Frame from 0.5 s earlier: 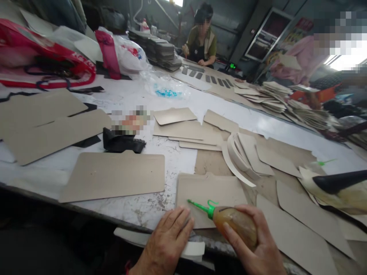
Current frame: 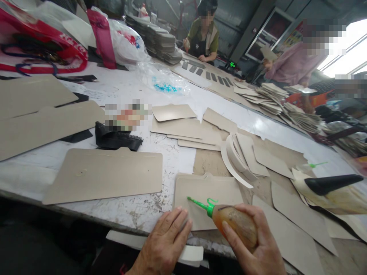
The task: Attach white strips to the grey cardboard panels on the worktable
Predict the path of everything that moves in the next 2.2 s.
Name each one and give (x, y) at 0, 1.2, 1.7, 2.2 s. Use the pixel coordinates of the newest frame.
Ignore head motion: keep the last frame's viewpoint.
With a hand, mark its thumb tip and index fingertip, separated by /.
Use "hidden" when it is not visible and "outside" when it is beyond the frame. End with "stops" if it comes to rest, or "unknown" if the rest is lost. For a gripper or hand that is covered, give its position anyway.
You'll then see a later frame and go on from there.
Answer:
amber glue bottle with green nozzle: (232, 223) (279, 241) (275, 231) (292, 253)
right hand: (230, 222)/(236, 211) (277, 238)/(285, 233) (271, 229)/(280, 223) (295, 248)/(300, 241)

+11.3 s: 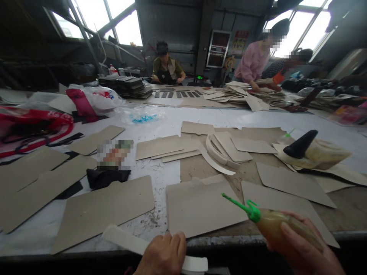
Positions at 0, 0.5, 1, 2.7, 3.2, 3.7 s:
amber glue bottle with green nozzle: hidden (218, 217) (217, 220) (269, 214) (269, 216) (217, 214)
bunch of white strips: (150, 248) (142, 252) (142, 250) hidden hidden (136, 255)
left hand: (173, 244)/(183, 235) (166, 241)/(178, 225) (166, 241)/(178, 224) unknown

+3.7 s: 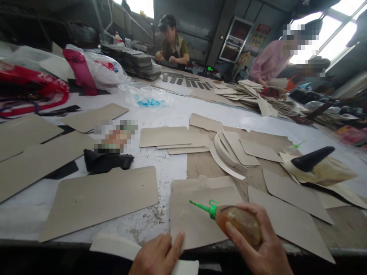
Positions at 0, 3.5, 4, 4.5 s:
amber glue bottle with green nozzle: (236, 224) (223, 216) (241, 215) (251, 218)
bunch of white strips: (140, 254) hidden hidden (157, 214)
right hand: (233, 222)/(240, 210) (221, 218)/(226, 206) (240, 213)/(244, 204) (248, 215)/(255, 209)

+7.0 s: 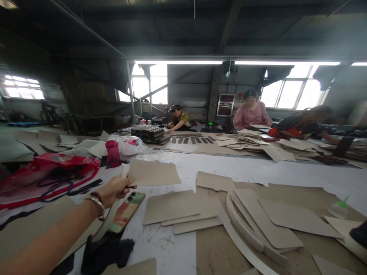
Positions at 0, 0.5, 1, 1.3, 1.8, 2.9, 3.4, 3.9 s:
bunch of white strips: (115, 205) (142, 177) outside outside outside outside stops
grey tabbed cardboard panel: (154, 173) (164, 182) stops
left hand: (136, 177)/(135, 182) (143, 176)/(139, 190) outside outside outside outside unknown

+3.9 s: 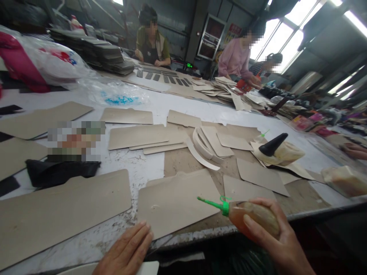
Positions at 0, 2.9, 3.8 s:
amber glue bottle with green nozzle: (251, 218) (220, 197) (178, 212)
bunch of white strips: (143, 269) hidden (101, 272)
grey tabbed cardboard panel: (180, 202) hidden (173, 212)
right hand: (247, 214)/(251, 206) (217, 196)/(223, 187) (177, 213)/(182, 199)

